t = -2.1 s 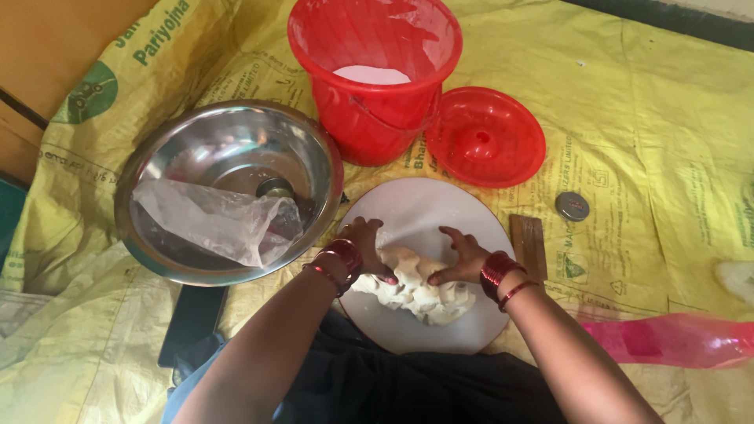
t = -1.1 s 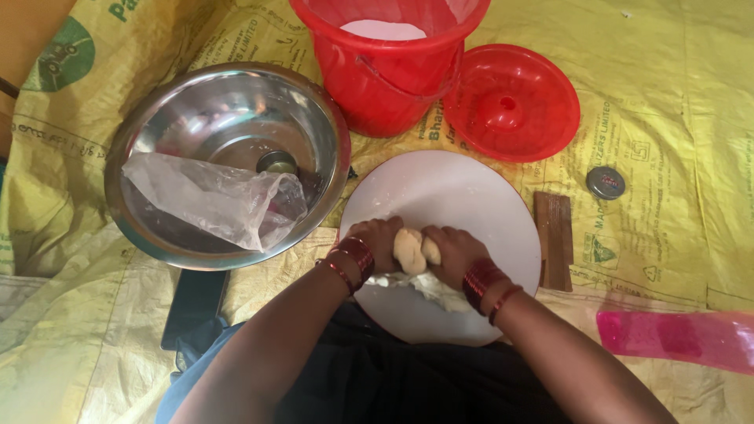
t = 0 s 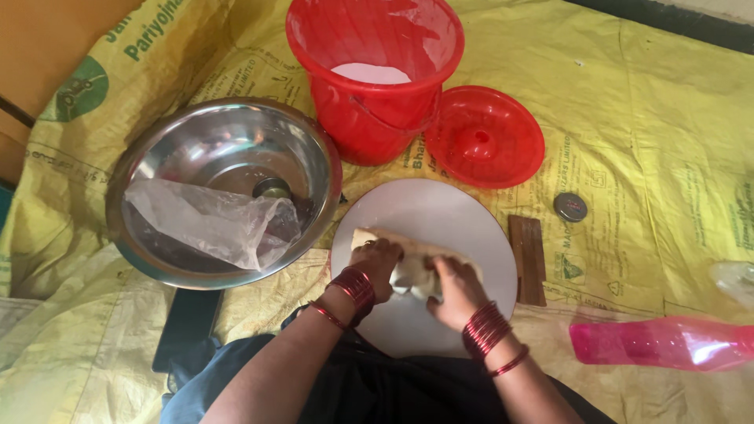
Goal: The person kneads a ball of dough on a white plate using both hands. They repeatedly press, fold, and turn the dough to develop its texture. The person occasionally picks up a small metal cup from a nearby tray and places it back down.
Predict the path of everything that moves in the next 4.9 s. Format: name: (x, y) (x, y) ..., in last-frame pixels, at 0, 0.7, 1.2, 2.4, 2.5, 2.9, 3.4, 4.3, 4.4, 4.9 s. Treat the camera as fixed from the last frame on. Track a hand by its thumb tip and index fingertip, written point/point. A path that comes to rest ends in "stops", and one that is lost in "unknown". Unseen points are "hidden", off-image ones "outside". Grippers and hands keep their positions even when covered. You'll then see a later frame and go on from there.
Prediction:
pale dough lump: (412, 264) (410, 294) (416, 268) (420, 308) (424, 309) (416, 303) (394, 234) (404, 255) (405, 261) (403, 244)
pale dough lump: hidden hidden hidden hidden hidden hidden (460, 261) (447, 274) (451, 278) (480, 249)
left hand: (389, 284)/(399, 258) (389, 328)/(412, 255) (411, 291)/(404, 247) (396, 320)/(390, 294) (398, 326)/(395, 284) (405, 334)/(412, 272) (400, 237)/(382, 212) (404, 276)/(397, 245) (406, 283)/(395, 248) (415, 278)/(406, 238)
right hand: (429, 299)/(428, 263) (409, 332)/(425, 262) (425, 289)/(434, 251) (441, 324)/(452, 293) (435, 326)/(451, 275) (421, 332)/(423, 278) (466, 240)/(476, 240) (443, 254)/(462, 247) (446, 258)/(465, 251) (460, 271)/(472, 235)

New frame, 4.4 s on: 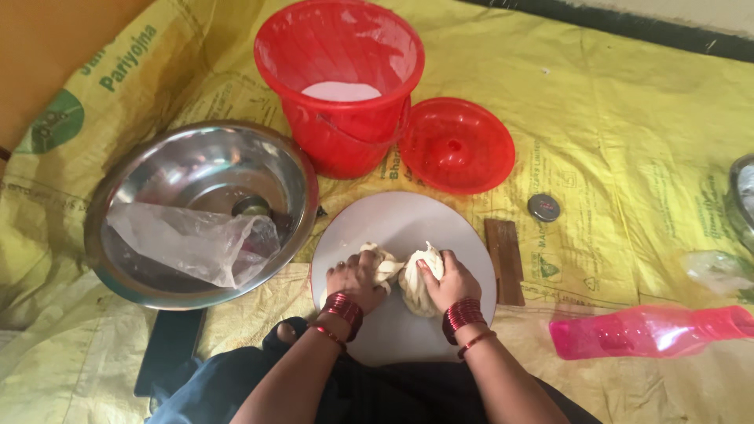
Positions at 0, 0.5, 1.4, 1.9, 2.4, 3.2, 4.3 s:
pale dough lump: (379, 266) (379, 251) (382, 279) stops
pale dough lump: (422, 279) (449, 250) (433, 268) stops
small pink bottle: hidden hidden hidden hidden hidden (246, 247) (432, 262)
clear plastic bag: (196, 241) (196, 241) (196, 241) (196, 241) (188, 251) (181, 228) (181, 228)
left hand: (382, 288)/(371, 255) (392, 283)/(382, 246) (342, 253)/(343, 244) (364, 243)/(366, 231) (232, 228)/(231, 241) (254, 256)/(243, 246) (429, 256)/(447, 225)
right hand: (419, 262)/(438, 255) (435, 274)/(444, 239) (640, 308)/(650, 308) (565, 280)/(568, 273) (462, 261)/(464, 260) (455, 254)/(458, 255) (439, 253)/(436, 250)

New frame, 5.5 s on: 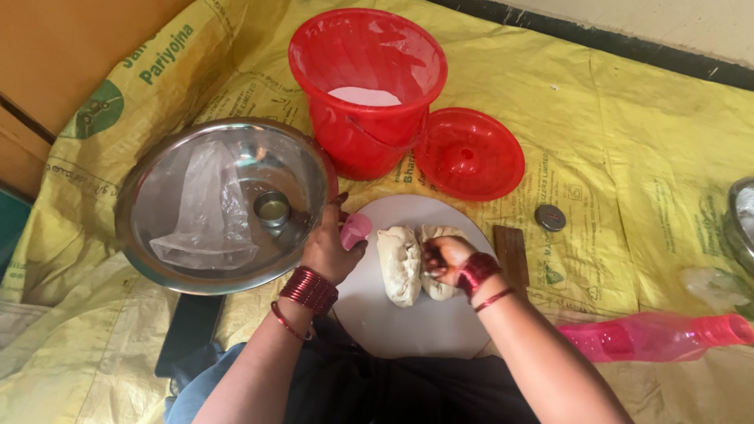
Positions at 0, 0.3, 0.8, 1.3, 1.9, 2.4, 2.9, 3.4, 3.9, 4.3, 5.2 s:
small pink bottle: (355, 231) (350, 238) (352, 242) (372, 253) (268, 222) (252, 244) (258, 238) (254, 232) stops
left hand: (364, 244)/(341, 194) (357, 250)/(339, 200) (357, 255)/(344, 204) (379, 267)/(369, 210) (276, 231)/(266, 210) (256, 241)/(243, 233) (258, 231)/(241, 215) (397, 264)/(394, 233) (414, 260)/(420, 222) (418, 243)/(413, 225) (412, 297)/(425, 246)
right hand: (426, 243)/(429, 247) (425, 209)/(425, 214) (441, 220)/(442, 232) (436, 217)/(438, 230) (455, 192)/(457, 214) (416, 236)/(418, 252) (443, 237)/(444, 236) (426, 259)/(436, 235) (430, 253)/(430, 227) (432, 229)/(447, 225) (430, 300)/(435, 246)

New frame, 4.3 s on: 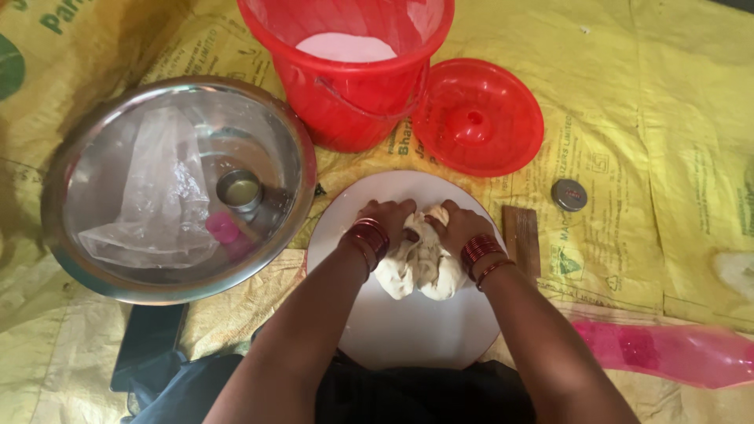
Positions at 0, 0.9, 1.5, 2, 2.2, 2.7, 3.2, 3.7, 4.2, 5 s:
pale dough lump: (398, 259) (404, 264) (403, 223) (396, 248) (392, 261) (397, 276) (398, 271) (404, 275) (389, 246) (373, 292)
pale dough lump: (438, 259) (437, 273) (449, 239) (445, 240) (447, 255) (454, 283) (445, 279) (442, 278) (462, 239) (467, 254)
left hand: (412, 236)/(407, 214) (406, 301)/(421, 241) (413, 190)/(404, 190) (393, 267)/(415, 243) (386, 307)/(414, 274) (397, 288)/(374, 242) (408, 285)/(401, 223) (418, 280)/(393, 251) (394, 267)/(375, 230) (378, 358)/(375, 301)
right hand: (429, 219)/(446, 210) (427, 304)/(431, 242) (441, 222)/(451, 197) (443, 239)/(442, 220) (439, 267)/(432, 241) (460, 270)/(478, 239) (445, 276)/(445, 229) (453, 257)/(447, 238) (468, 249)/(478, 219) (371, 304)/(382, 235)

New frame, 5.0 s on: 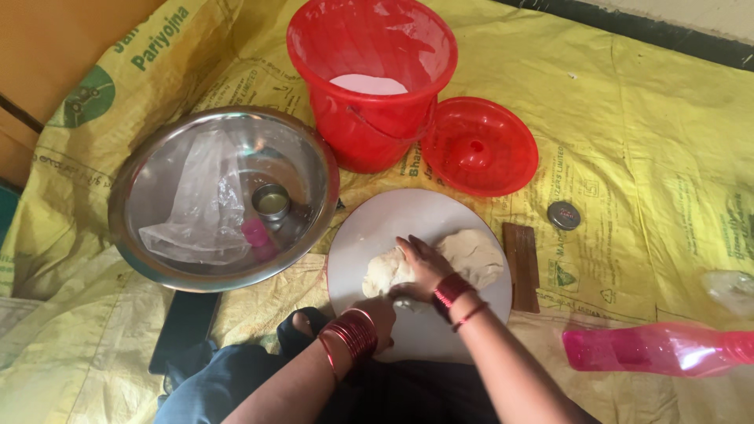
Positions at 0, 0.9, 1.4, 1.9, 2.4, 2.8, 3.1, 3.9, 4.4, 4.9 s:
pale dough lump: (389, 274) (390, 267) (399, 270) (389, 265) (374, 261) (376, 262) (382, 269) (392, 228) (388, 250) (385, 275)
left hand: (389, 345)/(387, 294) (382, 279)/(371, 257) (390, 301)/(377, 266) (375, 284)/(369, 250) (376, 287)/(370, 260) (386, 302)/(377, 259) (383, 292)/(377, 248) (359, 246)/(342, 224) (357, 247)/(340, 225) (356, 249)/(337, 233)
right hand: (385, 292)/(396, 233) (395, 243)/(395, 236) (389, 231)/(397, 241) (380, 311)/(384, 258) (380, 271)/(381, 245) (378, 260)/(384, 238) (392, 261)/(384, 235) (368, 265)/(369, 255) (369, 249)/(381, 212) (369, 289)/(378, 245)

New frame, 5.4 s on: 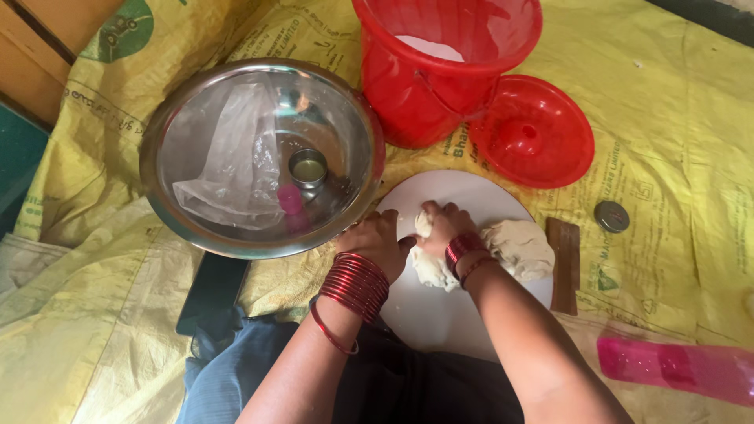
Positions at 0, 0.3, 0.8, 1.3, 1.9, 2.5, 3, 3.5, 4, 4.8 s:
pale dough lump: (434, 252) (429, 239) (433, 237) (430, 270) (433, 261) (427, 229) (442, 287) (446, 268) (445, 268) (435, 238)
left hand: (413, 241)/(389, 222) (410, 238)/(389, 219) (412, 235)/(387, 217) (409, 236)/(385, 216) (410, 234)/(385, 213) (414, 230)/(392, 201) (409, 233)/(384, 201) (410, 233)/(386, 203) (409, 236)/(386, 209) (406, 238)/(384, 211)
right hand: (411, 238)/(427, 207) (413, 211)/(435, 201) (431, 233)/(458, 208) (459, 279)/(459, 273) (412, 290)/(410, 241) (408, 216)/(403, 202) (425, 294)/(413, 284) (453, 272)/(462, 249) (441, 292)/(454, 252) (432, 260)/(435, 223)

